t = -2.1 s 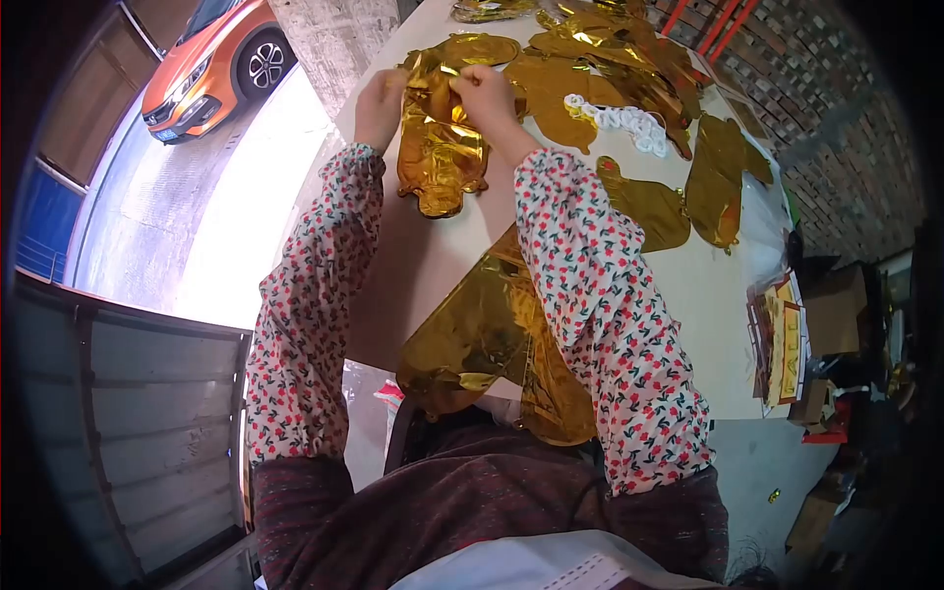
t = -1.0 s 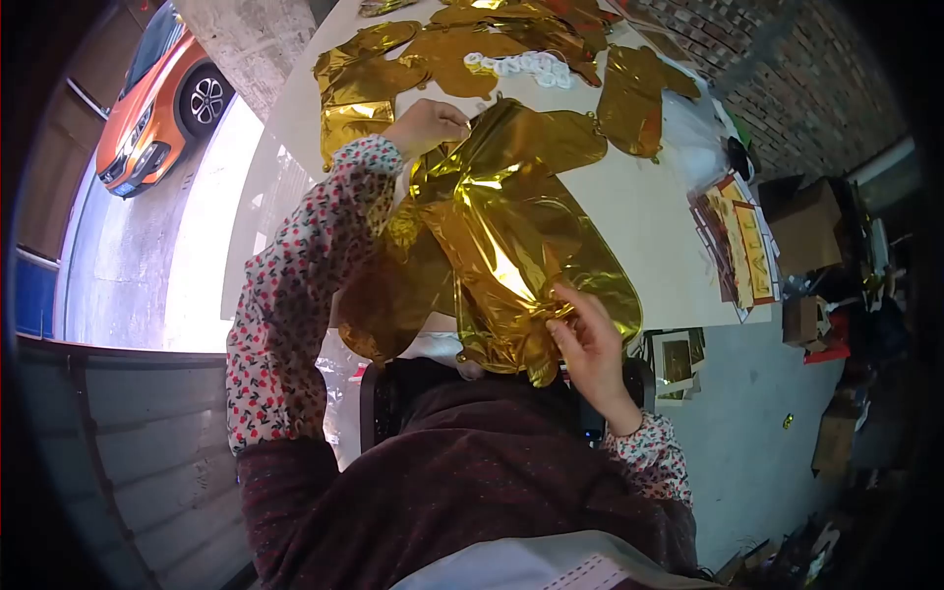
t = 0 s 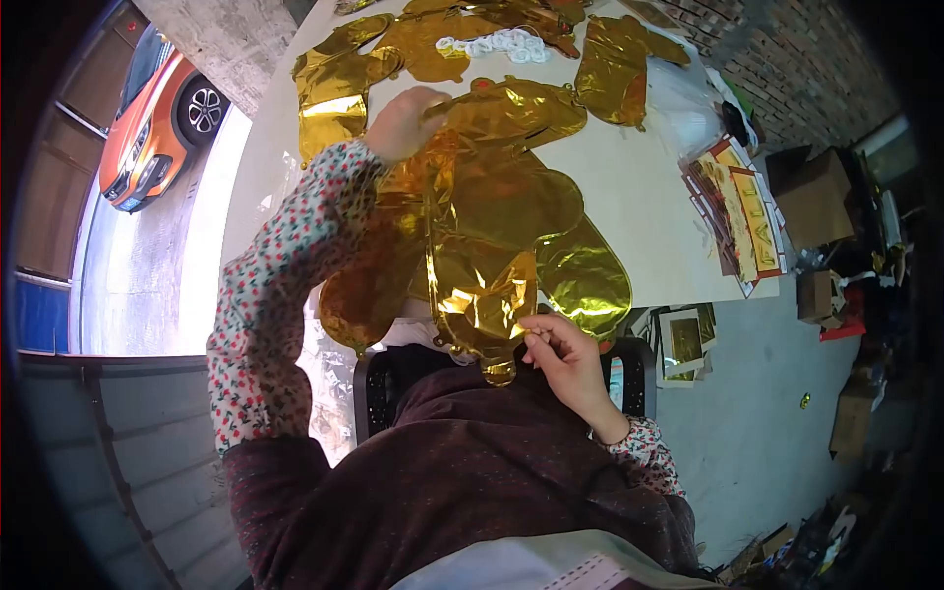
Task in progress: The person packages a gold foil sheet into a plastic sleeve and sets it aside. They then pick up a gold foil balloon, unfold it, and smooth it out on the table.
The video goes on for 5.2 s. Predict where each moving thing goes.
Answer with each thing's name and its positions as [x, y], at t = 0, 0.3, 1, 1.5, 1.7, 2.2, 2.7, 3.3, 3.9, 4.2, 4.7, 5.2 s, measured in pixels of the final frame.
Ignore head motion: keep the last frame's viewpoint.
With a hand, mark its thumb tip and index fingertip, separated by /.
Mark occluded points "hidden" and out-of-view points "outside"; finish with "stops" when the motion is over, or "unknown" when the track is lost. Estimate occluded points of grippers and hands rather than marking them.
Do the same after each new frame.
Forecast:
A-shaped gold foil balloon: [577, 263] [577, 263] [577, 263] [577, 263] [577, 263] [577, 263] [577, 263] [577, 263] [577, 263] [577, 263] [557, 260] [567, 260]
left hand: [442, 122]/[446, 98] [442, 190]/[447, 156] [444, 194]/[446, 164] [443, 191]/[445, 161] stops
right hand: [527, 341]/[521, 324] [521, 347]/[514, 329] [521, 338]/[518, 320] [511, 323]/[507, 328] [511, 322]/[506, 328] [524, 328]/[518, 328] [606, 284]/[608, 272] [542, 292]/[534, 277] [542, 290]/[534, 274] [541, 298]/[526, 280] [575, 271]/[569, 255] [606, 252]/[622, 234]

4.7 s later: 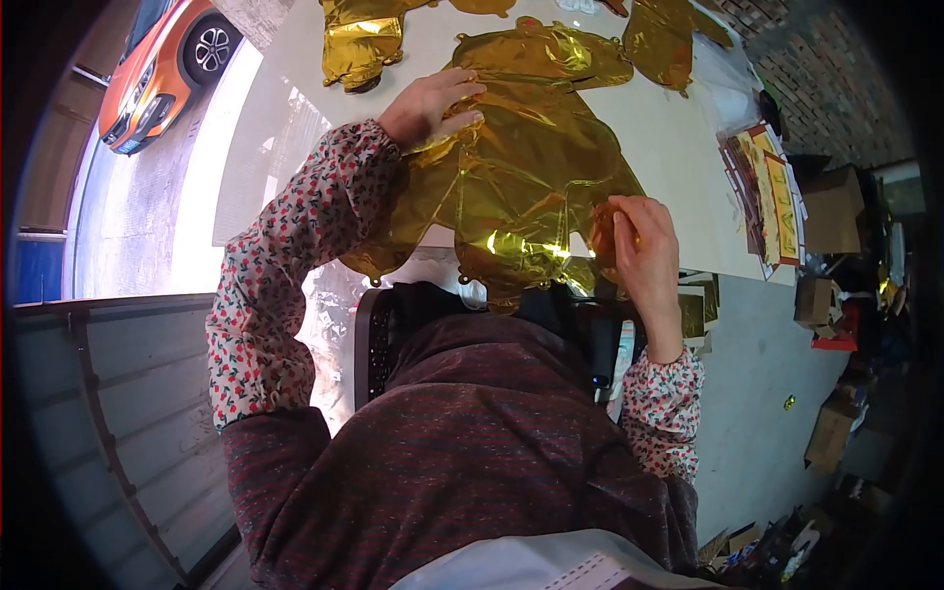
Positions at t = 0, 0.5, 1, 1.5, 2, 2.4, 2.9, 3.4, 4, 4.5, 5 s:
left hand: [473, 115]/[481, 87] [475, 116]/[481, 88] [474, 116]/[482, 87] [474, 117]/[479, 88] [473, 111]/[483, 83] [467, 96]/[474, 73] [434, 317]/[433, 294] [503, 267]/[519, 262] [488, 261]/[500, 264] [490, 257]/[497, 268] [489, 259]/[504, 261]
right hand: [618, 217]/[614, 199] [647, 205]/[664, 190] [638, 214]/[653, 211] [645, 204]/[656, 211] [640, 210]/[651, 215] [643, 210]/[653, 214] [642, 208]/[651, 212] [642, 208]/[651, 212] [617, 259]/[632, 248] [644, 217]/[653, 228] [586, 290]/[588, 284]

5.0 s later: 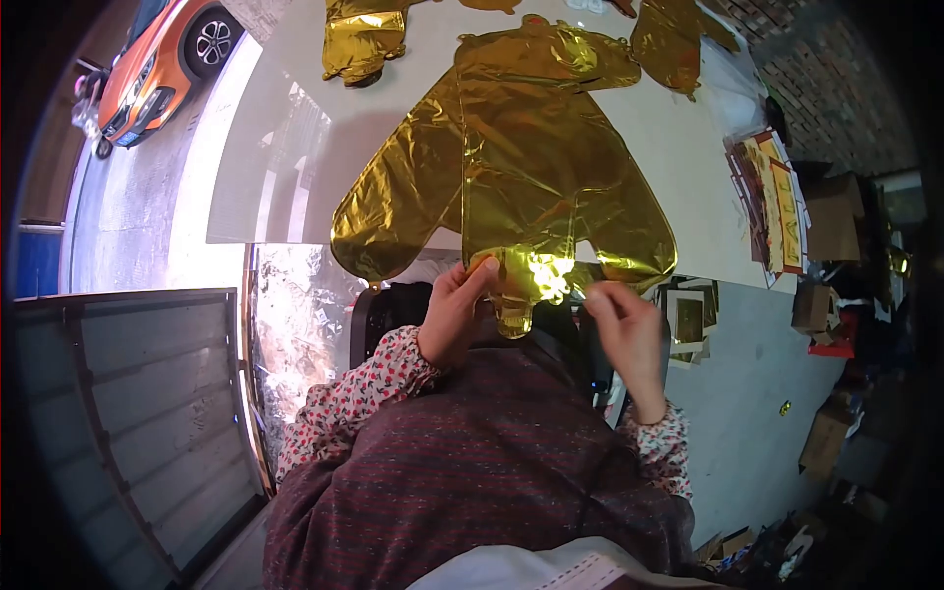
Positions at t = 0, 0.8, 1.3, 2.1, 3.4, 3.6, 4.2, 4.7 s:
left hand: [490, 262]/[506, 264] [483, 254]/[507, 272] [401, 166]/[406, 144] [432, 140]/[443, 108] [454, 160]/[470, 115] [459, 169]/[477, 121] [454, 168]/[476, 129] [454, 168]/[478, 130]
right hand: [590, 296]/[591, 290] [543, 266]/[531, 264] stops

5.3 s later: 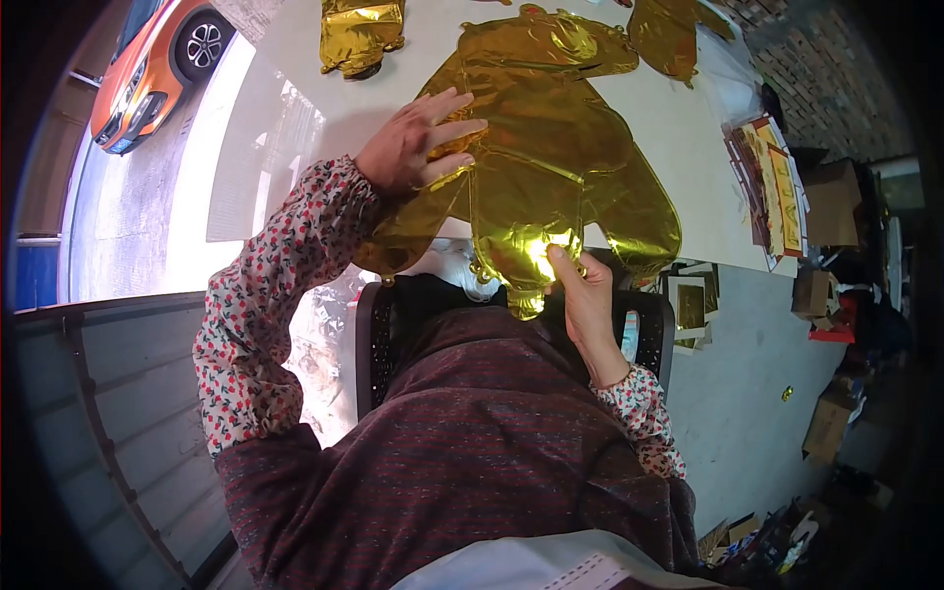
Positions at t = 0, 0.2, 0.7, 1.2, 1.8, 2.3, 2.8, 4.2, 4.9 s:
A-shaped gold foil balloon: [627, 202] [627, 202] [636, 207] [535, 182] [521, 180] [513, 176] [513, 179] [496, 131] [488, 130]
right hand: [557, 249]/[542, 249] [603, 259]/[587, 260] [647, 256]/[648, 246] [544, 253]/[547, 242] [562, 246]/[567, 226] [552, 183]/[557, 142] [540, 202]/[545, 157] [586, 104]/[593, 86] [575, 46]/[605, 2]

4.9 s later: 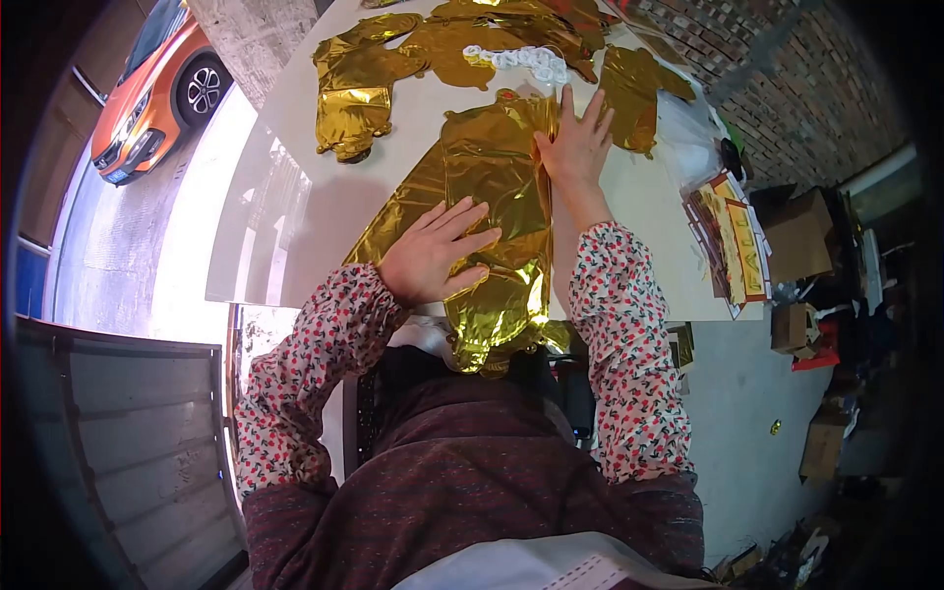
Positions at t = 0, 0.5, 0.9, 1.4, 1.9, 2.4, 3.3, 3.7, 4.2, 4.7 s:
A-shaped gold foil balloon: [465, 224] [451, 197] stops
right hand: [543, 131]/[570, 88] [560, 143]/[563, 122] [562, 152]/[556, 142] [549, 120]/[546, 103] [530, 127]/[532, 104] [558, 194]/[555, 181] [552, 156]/[541, 138] [623, 199]/[611, 186] [590, 433]/[595, 426] [746, 320]/[722, 300]

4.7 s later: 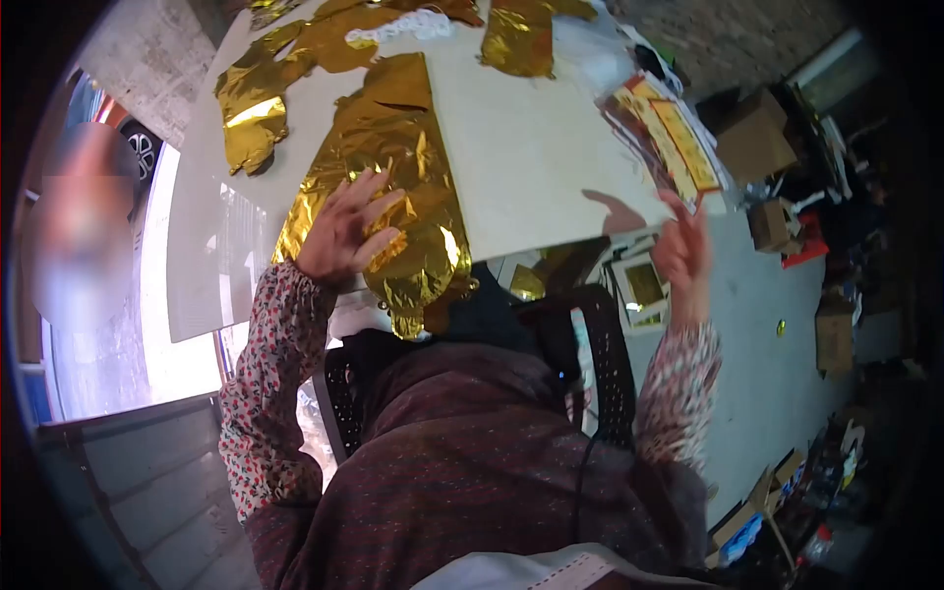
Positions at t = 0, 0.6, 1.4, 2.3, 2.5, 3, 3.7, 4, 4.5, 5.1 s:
left hand: [381, 231]/[398, 192] [393, 236]/[396, 192] [392, 231]/[398, 191] [393, 231]/[395, 192] [392, 232]/[394, 191] [390, 232]/[394, 191] [391, 234]/[393, 189] [392, 233]/[392, 190] [389, 231]/[392, 190] [267, 280]/[288, 282]
right hand: [695, 208]/[661, 193] [629, 254]/[617, 274] [563, 301]/[566, 305] [681, 355]/[671, 386] [657, 397]/[637, 412] [622, 403]/[610, 416] [494, 279]/[487, 276] [465, 265]/[462, 273] [433, 226]/[432, 189] [434, 231]/[433, 193]

